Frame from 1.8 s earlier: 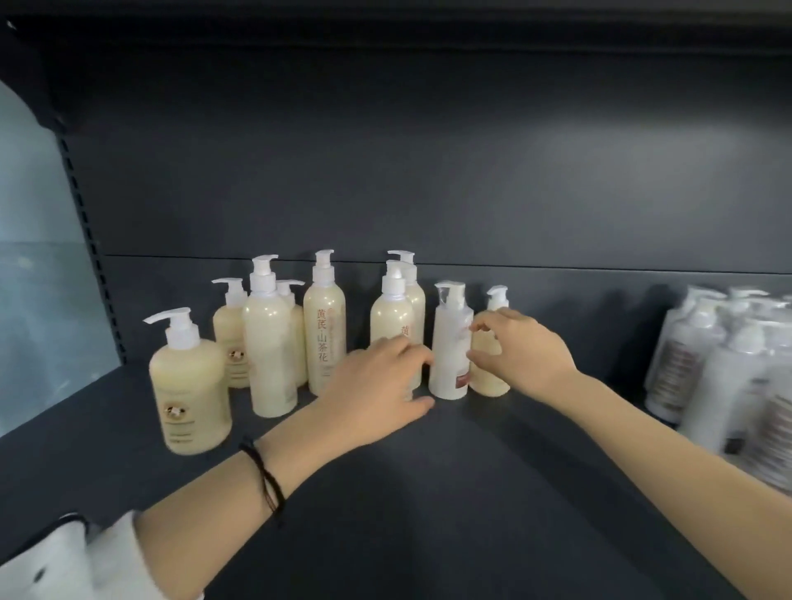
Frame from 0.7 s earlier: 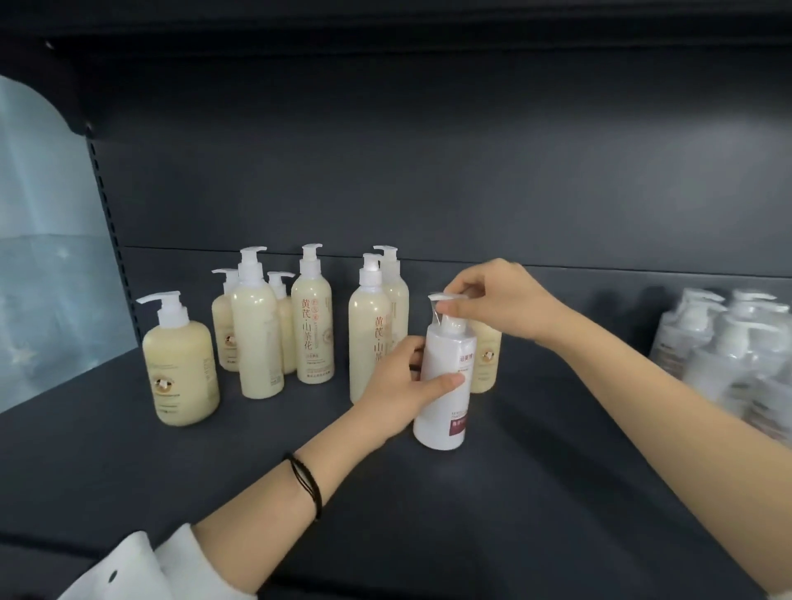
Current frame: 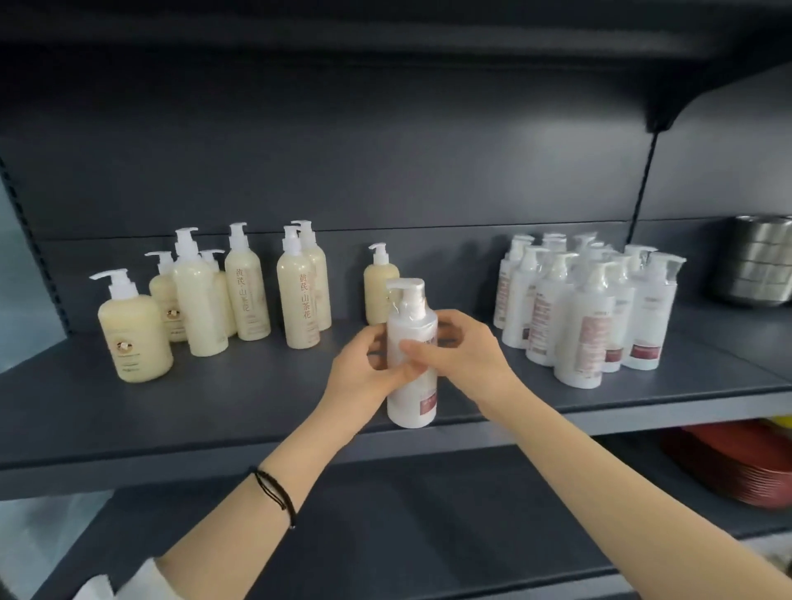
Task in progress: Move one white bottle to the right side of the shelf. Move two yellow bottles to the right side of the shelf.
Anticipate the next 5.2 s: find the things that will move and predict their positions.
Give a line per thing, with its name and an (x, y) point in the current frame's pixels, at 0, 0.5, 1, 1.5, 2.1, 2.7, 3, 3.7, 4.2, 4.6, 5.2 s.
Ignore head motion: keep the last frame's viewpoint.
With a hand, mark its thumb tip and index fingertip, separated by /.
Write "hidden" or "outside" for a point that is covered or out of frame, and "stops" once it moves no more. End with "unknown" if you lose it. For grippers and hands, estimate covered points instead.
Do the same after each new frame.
white pump bottle with maroon label: (412, 361) (655, 341) (659, 332) (665, 330) (665, 330) hidden hidden hidden hidden hidden hidden
tall pale yellow pump bottle: (297, 294) (297, 294) (297, 294) (297, 294) (297, 294) (297, 296) (292, 297) (331, 296) (349, 296) (350, 296) (364, 288)
tall pale yellow pump bottle: (317, 278) (317, 278) (317, 278) (317, 278) (317, 278) (317, 278) (315, 280) (397, 273) (417, 279) (378, 277) (405, 277)
left hand: (426, 359)/(401, 324) (473, 375)/(455, 352) (461, 373)/(437, 362) (414, 367)/(393, 356) (348, 330)/(337, 313) (317, 298)/(283, 274) (305, 301)/(279, 272) (339, 301)/(318, 267) (358, 300)/(337, 267) (359, 298)/(339, 266) (371, 294)/(349, 251)
right hand: (401, 343)/(415, 320) (660, 309)/(679, 299) (670, 309)/(690, 291) (567, 314)/(569, 291) (420, 319)/(416, 293) (333, 302)/(337, 272) (304, 293)/(322, 278) (384, 284)/(407, 266) (406, 288)/(428, 276) (367, 289)/(385, 274) (396, 287)/(414, 273)

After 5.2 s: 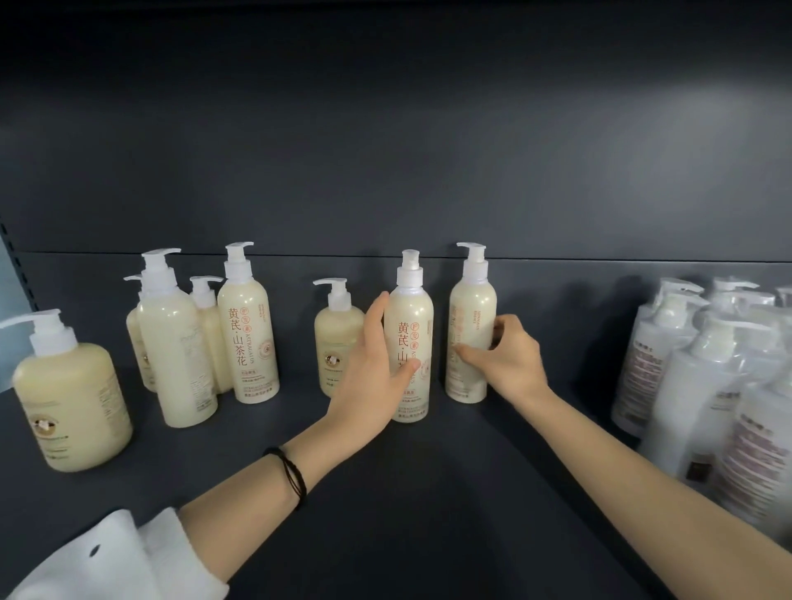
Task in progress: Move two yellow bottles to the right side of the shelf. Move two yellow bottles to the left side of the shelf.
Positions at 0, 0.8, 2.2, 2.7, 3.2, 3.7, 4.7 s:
tall pale yellow pump bottle: (408, 346) (433, 323) stops
tall pale yellow pump bottle: (470, 332) (495, 331) (480, 296) stops
tall pale yellow pump bottle: (176, 350) (176, 350) (181, 350) (208, 365) (388, 375) (425, 363) (427, 360)
tall pale yellow pump bottle: (247, 333) (247, 333) (242, 334) (302, 363) (481, 372) (487, 357) (482, 356)
left hand: (417, 360)/(388, 293) (419, 342)/(409, 314) (184, 278)/(167, 280) (212, 278)/(215, 269) (397, 273)/(392, 255) (426, 264)/(427, 259) (16, 408)/outside
right hand: (456, 347)/(484, 325) (487, 332)/(505, 302) (215, 323)/(252, 293) (272, 347)/(318, 311) (455, 353)/(507, 315) (480, 340)/(504, 307) (312, 360)/(340, 310)

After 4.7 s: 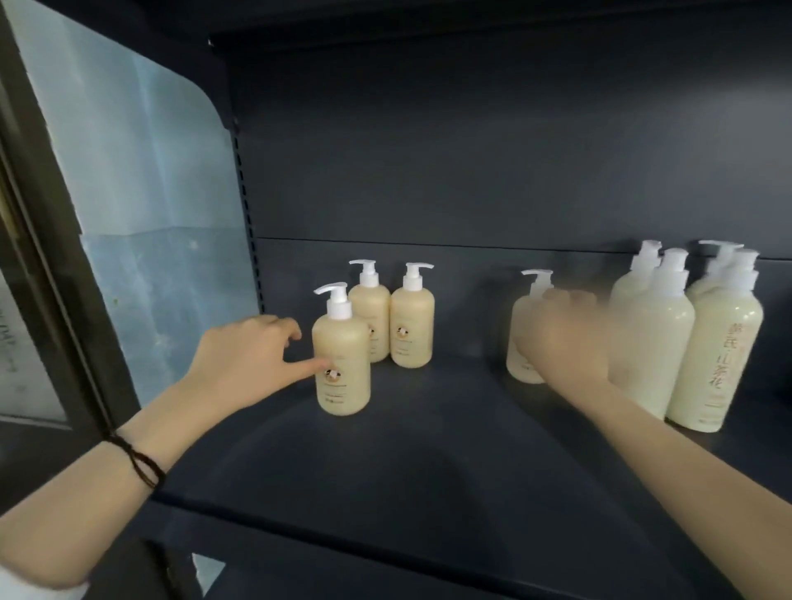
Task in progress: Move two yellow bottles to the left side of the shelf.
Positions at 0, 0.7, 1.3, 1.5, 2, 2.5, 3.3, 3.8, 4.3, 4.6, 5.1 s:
short yellow pump bottle: (342, 359) (423, 343) (462, 332) (463, 332) (468, 330) (459, 328) (449, 316) stops
short yellow pump bottle: (528, 334) (526, 336) (510, 334) (512, 335) (516, 333) (505, 332) (497, 323) stops
short yellow pump bottle: (370, 317) (370, 317) (370, 317) (370, 317) (370, 317) (370, 317) (365, 319) (361, 321) (324, 323) (324, 327) (413, 351)
short yellow pump bottle: (412, 323) (412, 323) (412, 323) (412, 323) (412, 323) (412, 323) (412, 323) (406, 322) (390, 322) (384, 324) (468, 352)
left hand: (335, 358)/(301, 337) (425, 348)/(402, 327) (451, 337)/(439, 327) (460, 340)/(442, 326) (467, 361)/(447, 319) (459, 362)/(455, 300) (368, 332)/(348, 299) (373, 334)/(350, 296) (337, 339)/(312, 299) (337, 342)/(311, 302) (427, 374)/(399, 321)
right hand: (520, 344)/(547, 300) (514, 345)/(551, 317) (500, 344)/(536, 312) (502, 349)/(535, 316) (511, 345)/(536, 318) (505, 346)/(527, 318) (409, 357)/(414, 327) (398, 341)/(410, 306) (371, 328)/(408, 295) (372, 327)/(402, 298) (455, 357)/(488, 319)

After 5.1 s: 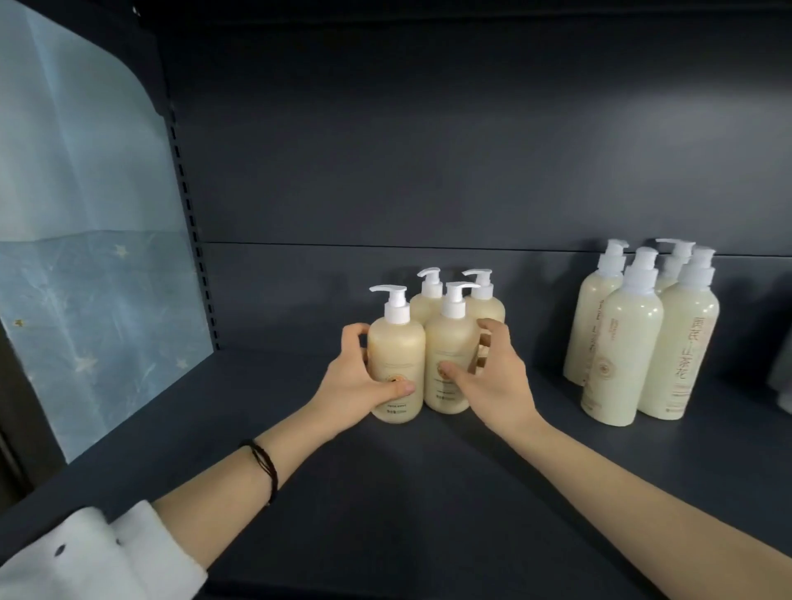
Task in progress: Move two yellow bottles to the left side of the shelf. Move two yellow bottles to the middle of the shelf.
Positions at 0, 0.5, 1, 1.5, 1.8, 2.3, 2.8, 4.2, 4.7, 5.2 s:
tall pale yellow pump bottle: (622, 348) (622, 348) (622, 348) (622, 348) (622, 348) (622, 348) (622, 348) (606, 344) (612, 342) (568, 337)
tall pale yellow pump bottle: (679, 344) (679, 344) (679, 344) (679, 344) (679, 344) (679, 344) (679, 344) (694, 345) (685, 344) (608, 340)
short yellow pump bottle: (427, 312) (427, 312) (428, 307) (389, 308) (384, 307) (393, 307) stops
short yellow pump bottle: (485, 315) (485, 315) (468, 309) (430, 309) (424, 308) (443, 326) stops
short yellow pump bottle: (396, 362) (431, 355) (429, 356) (392, 354) (380, 353) stops
short yellow pump bottle: (450, 358) (485, 358) (485, 359) (448, 356) (436, 355) stops
left hand: (413, 386)/(378, 330) (450, 377)/(412, 322) (437, 378)/(418, 331) (397, 373)/(380, 335) (390, 371)/(363, 334) (414, 405)/(398, 411) (632, 422)/(588, 388) (622, 375)/(577, 340) (634, 368)/(584, 338) (588, 359)/(539, 332)
right hand: (440, 365)/(471, 323) (479, 368)/(515, 315) (480, 370)/(486, 311) (442, 367)/(454, 306) (425, 364)/(447, 303) (528, 413)/(522, 400) (728, 436)/(712, 406) (685, 362)/(718, 339) (678, 364)/(713, 339) (638, 349)/(645, 341)

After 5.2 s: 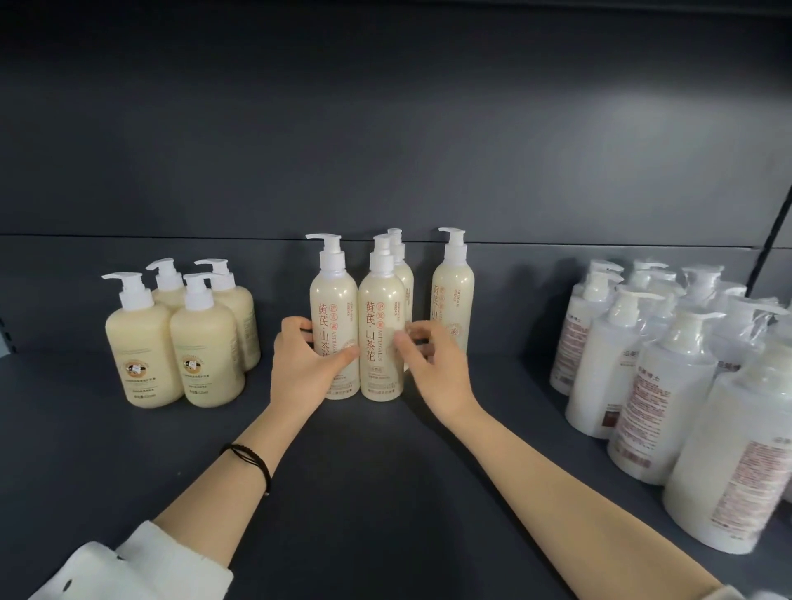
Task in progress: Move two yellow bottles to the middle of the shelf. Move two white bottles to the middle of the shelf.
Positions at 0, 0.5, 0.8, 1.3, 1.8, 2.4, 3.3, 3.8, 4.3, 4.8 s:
tall pale yellow pump bottle: (452, 297) (443, 309) (433, 309) (424, 280) stops
tall pale yellow pump bottle: (334, 327) (335, 325) (335, 326) (349, 329) (392, 329) (392, 328) (371, 328) stops
tall pale yellow pump bottle: (381, 328) (382, 329) (382, 329) (396, 327) (438, 328) (437, 327) (417, 327) stops
left hand: (358, 347)/(315, 323) (357, 347)/(316, 322) (358, 348)/(316, 322) (373, 352)/(332, 323) (403, 363)/(376, 328) (399, 366)/(374, 331) (380, 359)/(355, 304) (421, 413)/(405, 372) (735, 507)/(669, 443) (787, 505)/(712, 429)
right hand: (394, 336)/(408, 327) (433, 335)/(459, 316) (427, 333)/(453, 308) (385, 346)/(420, 306) (423, 347)/(458, 307) (427, 351)/(457, 307) (416, 353)/(436, 308) (482, 405)/(476, 381) (757, 459)/(730, 434) (755, 477)/(789, 394)

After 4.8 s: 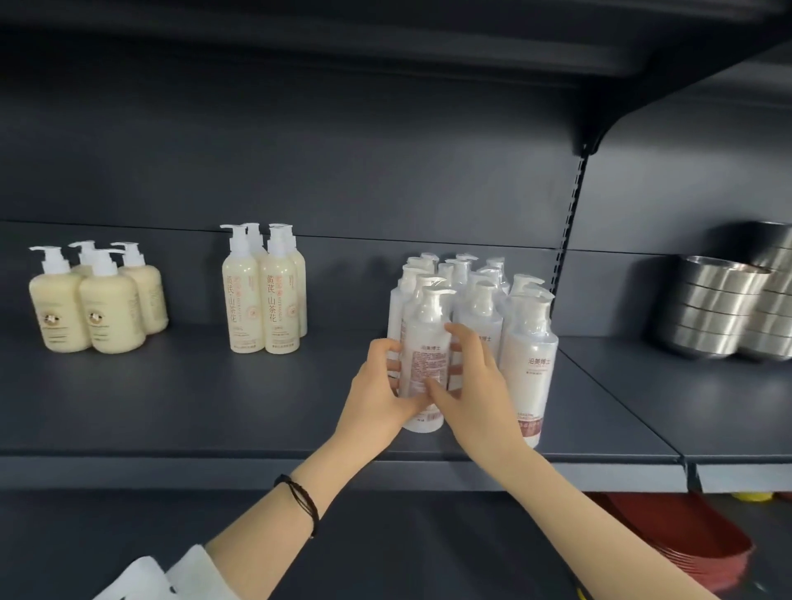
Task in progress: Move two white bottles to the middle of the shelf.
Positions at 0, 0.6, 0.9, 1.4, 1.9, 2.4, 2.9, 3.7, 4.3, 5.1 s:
tall pale yellow pump bottle: (257, 255) (257, 255) (257, 255) (257, 255) (257, 255) (257, 255) (257, 255) (257, 255) (255, 254) (194, 251)
tall pale yellow pump bottle: (298, 278) (298, 278) (298, 278) (298, 278) (298, 278) (298, 278) (298, 278) (298, 278) (279, 257) (229, 253)
tall pale yellow pump bottle: (243, 297) (243, 297) (243, 297) (243, 297) (243, 297) (243, 297) (243, 297) (243, 297) (240, 297) (178, 293)
tall pale yellow pump bottle: (280, 298) (280, 298) (280, 298) (280, 298) (280, 298) (280, 298) (280, 298) (280, 298) (275, 298) (216, 294)
white pump bottle with maroon label: (426, 365) (354, 338) (359, 339) (349, 325) (345, 325) (337, 310) (340, 301) stops
white pump bottle with maroon label: (413, 342) (413, 342) (415, 334) (405, 343) (380, 339) (358, 318) (364, 302) (364, 296) (347, 296) (347, 296)
left hand: (440, 391)/(408, 347) (352, 371)/(335, 336) (353, 364)/(344, 327) (354, 363)/(336, 319) (342, 361)/(329, 326) (340, 338)/(329, 322) (339, 328)/(328, 315) (277, 301)/(283, 302) (237, 295)/(242, 278) (181, 291)/(193, 283)
right hand: (429, 376)/(446, 322) (335, 328)/(365, 303) (394, 349)/(409, 324) (411, 354)/(431, 327) (367, 356)/(401, 328) (342, 334)/(379, 308) (353, 324)/(379, 305) (347, 321)/(376, 300) (262, 296)/(283, 278) (206, 292)/(232, 271)

